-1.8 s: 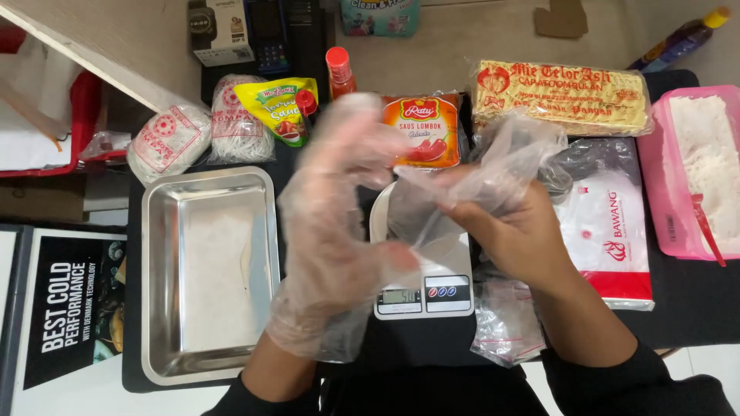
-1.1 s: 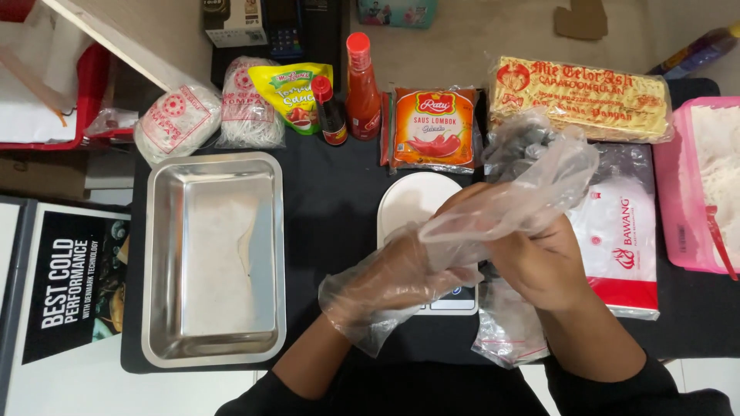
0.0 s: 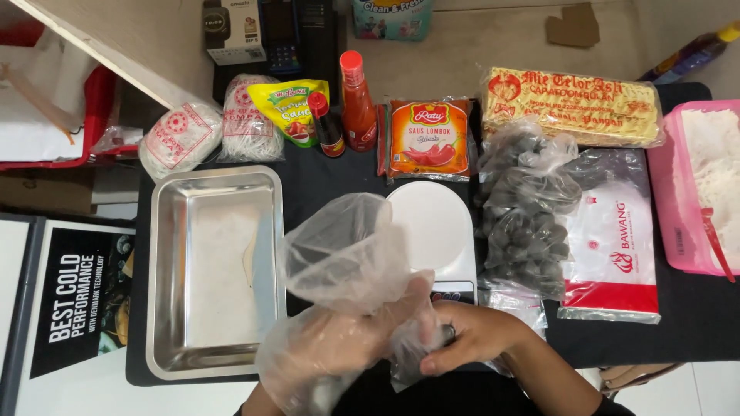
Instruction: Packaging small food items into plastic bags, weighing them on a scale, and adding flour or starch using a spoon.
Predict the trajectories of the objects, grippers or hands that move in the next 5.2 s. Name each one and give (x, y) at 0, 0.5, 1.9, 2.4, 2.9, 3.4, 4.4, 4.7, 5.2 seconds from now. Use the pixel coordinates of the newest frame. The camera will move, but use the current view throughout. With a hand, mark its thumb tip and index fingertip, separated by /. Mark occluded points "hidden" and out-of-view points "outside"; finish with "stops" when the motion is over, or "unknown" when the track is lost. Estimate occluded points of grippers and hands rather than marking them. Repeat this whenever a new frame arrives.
clear bag of dark balls: (419, 333) (438, 347) (452, 324) (456, 327) (449, 333) (447, 309) (451, 322) (447, 342) (439, 349)
left hand: (401, 314)/(426, 308) (399, 302)/(427, 279) (388, 284)/(410, 256) (411, 333)/(428, 259) (415, 352)/(421, 334) (403, 312)/(415, 283) (451, 376)/(441, 315) (451, 327)/(415, 332) (386, 325)/(382, 326)
right hand: (423, 366)/(419, 353) (438, 356)/(424, 340) (443, 333)/(432, 331) (441, 343)/(431, 340) (436, 336)/(419, 325) (460, 314)/(445, 311) (449, 302)/(433, 302) (449, 327)/(435, 331) (449, 309)/(442, 323)

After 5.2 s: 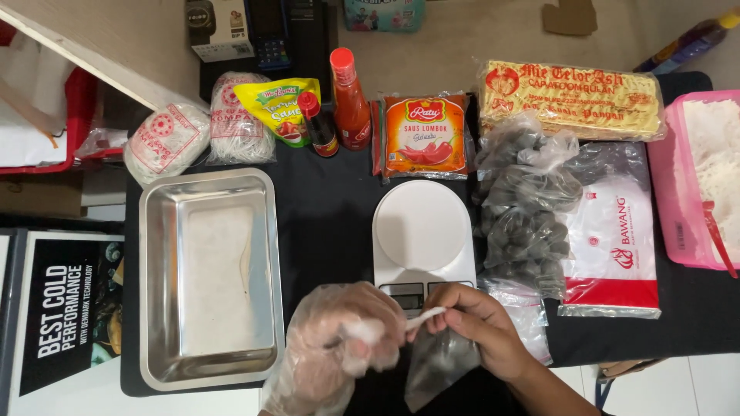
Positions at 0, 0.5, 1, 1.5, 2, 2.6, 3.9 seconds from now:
clear bag of dark balls: (439, 358) (458, 339) (459, 319) (475, 290) (480, 300) (445, 317) (283, 237)
left hand: (383, 340)/(379, 340) (421, 322)/(425, 324) (386, 283)/(355, 292) (423, 322)/(437, 312) (386, 320)/(394, 319) (425, 297)/(438, 274) (289, 255)/(267, 222)
right hand: (449, 313)/(441, 327) (459, 339)/(453, 333) (484, 309)/(474, 308) (513, 270)/(511, 270) (518, 265)/(498, 273) (462, 280)/(454, 289) (537, 284)/(516, 287)

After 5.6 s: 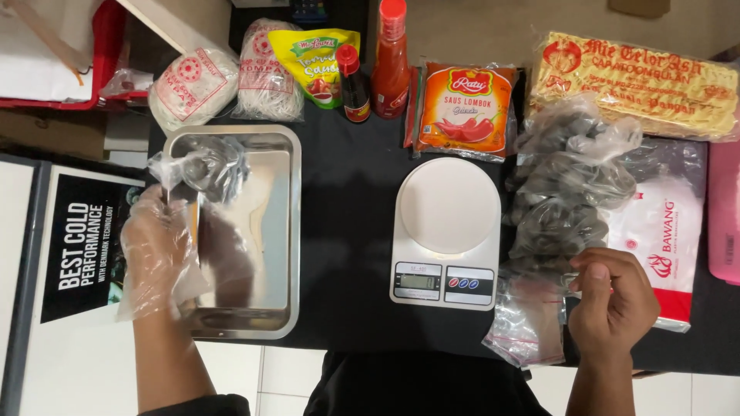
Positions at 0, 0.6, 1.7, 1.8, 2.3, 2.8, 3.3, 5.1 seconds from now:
clear bag of dark balls: (210, 168) (210, 168) (302, 168) (304, 165) (275, 163) stops
stainless steel tray: (231, 233) (318, 234) stops
clear bag of dark balls: (555, 228) (555, 228) (560, 232) (562, 233) (558, 243) (548, 269) (472, 312) (318, 186)
left hand: (178, 201)/(169, 197) (255, 208)/(247, 185) (304, 185)/(289, 143) (313, 186)/(283, 139) (374, 228)/(345, 201) (478, 327)/(470, 237) (474, 349)/(481, 280) (321, 172)/(313, 139)
right hand: (601, 262)/(577, 269) (627, 250)/(608, 258) (552, 244)/(600, 225) (552, 244)/(597, 226) (551, 257)/(602, 233) (557, 299)/(576, 257) (491, 329)/(488, 285) (533, 265)/(526, 253)

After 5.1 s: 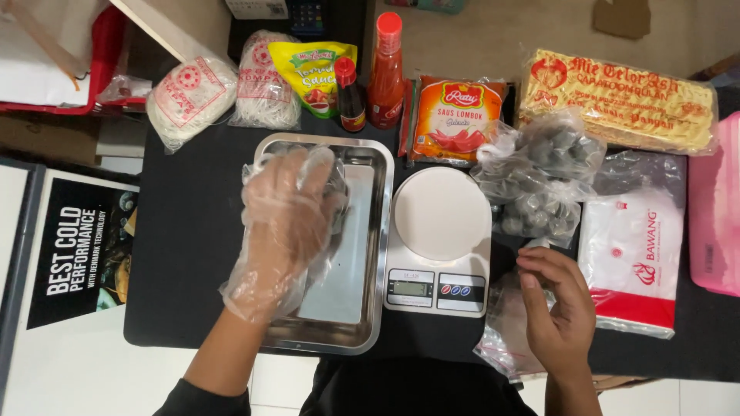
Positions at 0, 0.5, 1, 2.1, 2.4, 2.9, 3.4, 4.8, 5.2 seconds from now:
clear bag of dark balls: (517, 173) (517, 173) (524, 173) (487, 302) (462, 304) (462, 310) (470, 308) (359, 185) (358, 187)
clear bag of dark balls: (526, 272) (526, 272) (526, 272) (526, 272) (526, 272) (526, 272) (526, 272) (526, 272) (563, 261)
left hand: (321, 182)/(314, 151) (348, 230)/(341, 186) (375, 271)/(373, 237) (416, 296)/(426, 274) (424, 280)/(418, 263) (434, 330)/(446, 277) (458, 338)/(449, 262) (375, 215)/(347, 161) (408, 260)/(401, 230)
right hand: (528, 275)/(520, 263) (513, 223)/(540, 178) (504, 202)/(515, 151) (491, 328)/(489, 258) (470, 322)/(447, 287) (468, 332)/(454, 291) (473, 353)/(485, 280) (567, 274)/(568, 251) (535, 291)/(543, 255)

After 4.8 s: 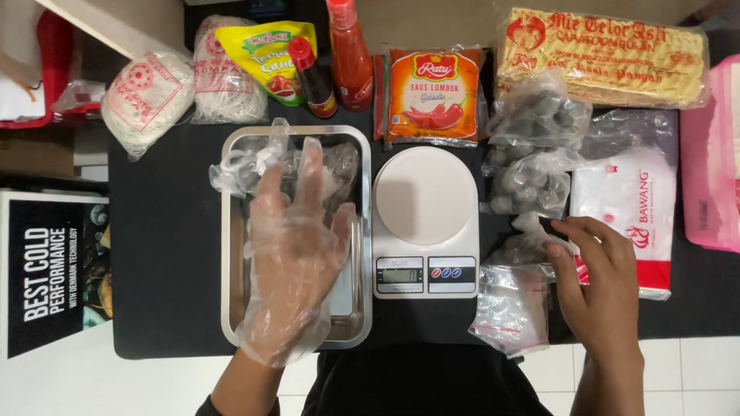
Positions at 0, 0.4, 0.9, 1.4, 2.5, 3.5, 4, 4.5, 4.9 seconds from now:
clear bag of dark balls: (528, 247) (533, 249) (541, 245) (452, 299) (426, 308) (423, 305) (309, 265) (246, 251) (267, 235)
left hand: (350, 207)/(312, 153) (387, 252)/(377, 221) (386, 262)/(396, 240) (440, 302)/(453, 257) (411, 278)/(409, 268) (438, 334)/(437, 259) (344, 273)/(348, 237) (263, 268)/(236, 242) (283, 248)/(226, 228)
right hand: (556, 248)/(555, 224) (525, 268)/(531, 229) (542, 266)/(549, 231) (462, 325)/(461, 289) (457, 329)/(442, 322) (467, 359)/(461, 283) (521, 246)/(512, 226) (549, 194)/(570, 170) (535, 198)/(577, 155)

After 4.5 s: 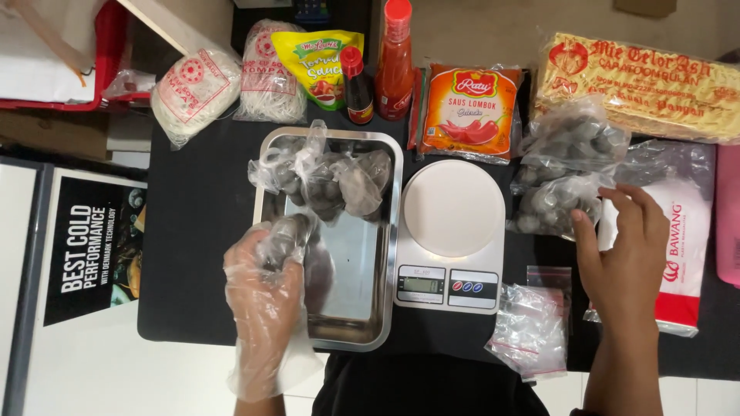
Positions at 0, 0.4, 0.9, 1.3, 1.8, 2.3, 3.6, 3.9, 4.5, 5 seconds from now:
clear bag of dark balls: (283, 240) (302, 227) (302, 235) (302, 232) (303, 222) stops
clear bag of dark balls: (557, 205) (564, 202) (564, 205) (563, 203) (581, 225) (462, 296) (329, 245) (331, 244) (337, 245) (337, 245)
left hand: (291, 260)/(268, 232) (309, 243)/(258, 218) (324, 265)/(268, 215) (329, 261)/(264, 215) (298, 242)/(270, 220) (451, 290)/(453, 254) (319, 233)/(321, 223) (328, 240)/(302, 206) (297, 240)/(294, 229) (296, 243)/(297, 230)
right hand: (579, 213)/(603, 191) (564, 216)/(610, 177) (543, 233)/(604, 174) (546, 228)/(600, 183) (560, 250)/(633, 208) (458, 334)/(477, 262) (498, 289)/(492, 267) (504, 286)/(497, 267) (602, 182)/(628, 160) (567, 163)/(619, 128)

